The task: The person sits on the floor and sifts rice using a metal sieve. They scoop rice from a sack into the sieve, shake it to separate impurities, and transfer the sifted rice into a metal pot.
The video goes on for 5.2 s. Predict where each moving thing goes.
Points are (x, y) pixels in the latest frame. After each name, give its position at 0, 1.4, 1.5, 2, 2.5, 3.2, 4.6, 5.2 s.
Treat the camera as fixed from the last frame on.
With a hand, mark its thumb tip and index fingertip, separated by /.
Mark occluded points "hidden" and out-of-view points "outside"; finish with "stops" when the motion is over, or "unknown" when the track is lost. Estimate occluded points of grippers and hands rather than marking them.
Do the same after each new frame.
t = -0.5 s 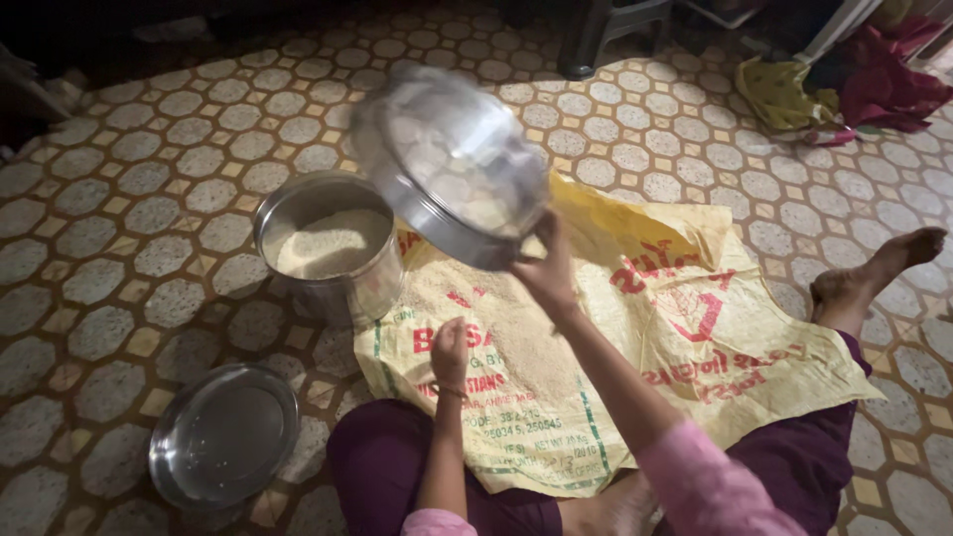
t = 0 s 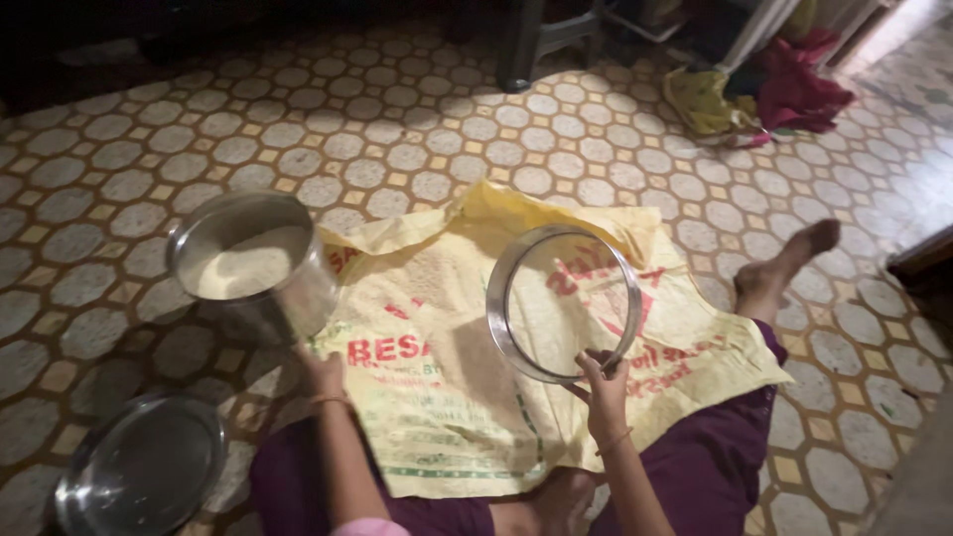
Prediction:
round metal sieve: (564, 304) (518, 202) (502, 192) (484, 256) (543, 327) (543, 343) (480, 286) (495, 289)
left hand: (336, 346)/(298, 330) (437, 315)/(419, 298) (437, 313)/(420, 296) (441, 311)/(412, 295) (514, 328)/(491, 301) (431, 343)/(431, 340) (428, 278)/(424, 274) (451, 287)/(438, 264)
right hand: (582, 354)/(597, 349) (539, 249)/(562, 227) (519, 241)/(545, 218) (510, 306)/(532, 285) (566, 378)/(575, 370) (580, 395)/(576, 389) (575, 283)/(545, 298) (574, 293)/(546, 307)

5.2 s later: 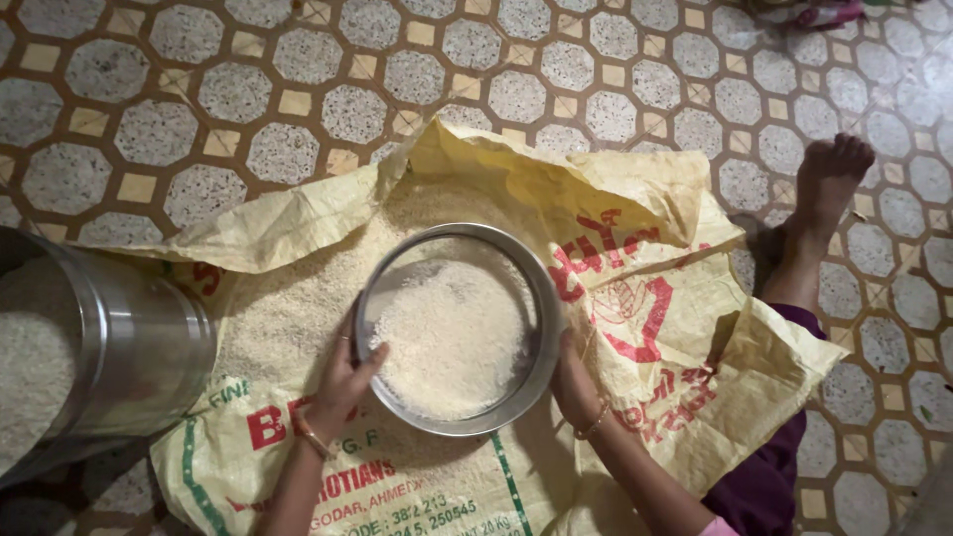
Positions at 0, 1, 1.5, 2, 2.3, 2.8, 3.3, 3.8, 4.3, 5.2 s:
round metal sieve: (457, 329) (451, 326) (460, 379) (450, 448) (447, 444) (450, 439) (453, 446) stops
left hand: (388, 350)/(366, 301) (378, 348)/(354, 300) (380, 402)/(360, 338) (358, 441)/(352, 411) (356, 428)/(366, 417) (362, 454)/(342, 425) (423, 400)/(426, 394) (421, 391)/(421, 385) (404, 404)/(408, 399) (429, 402)/(426, 389)
right hand: (573, 327)/(530, 333) (564, 327)/(539, 323) (545, 396)/(549, 372) (536, 458)/(543, 426) (534, 458)/(544, 427) (533, 452)/(544, 423) (536, 463)/(544, 433) (533, 461)/(546, 429) stops

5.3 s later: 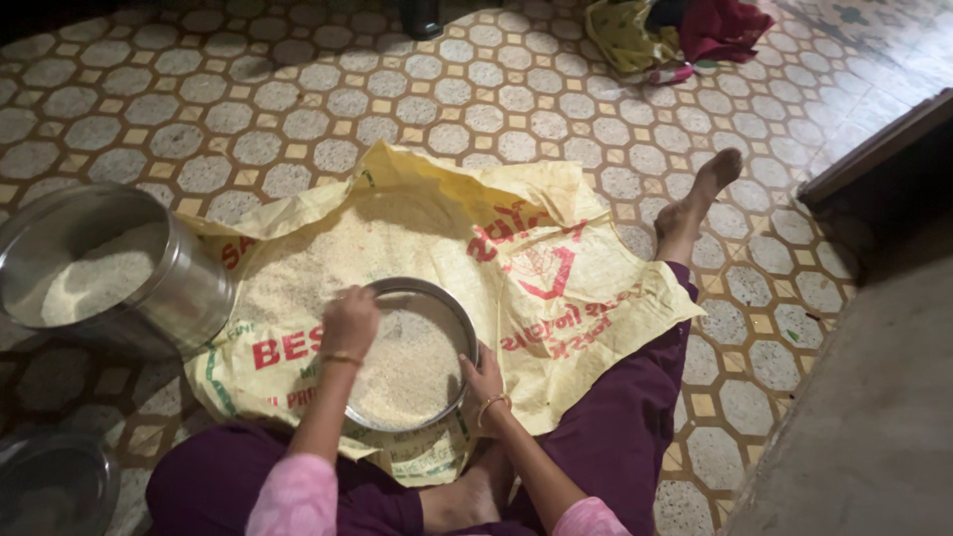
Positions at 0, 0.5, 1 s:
left hand: (368, 307)/(365, 298) (338, 340)/(334, 336) (339, 326)/(335, 305)
right hand: (461, 355)/(473, 337) (462, 347)/(479, 330) (393, 392)/(385, 394)

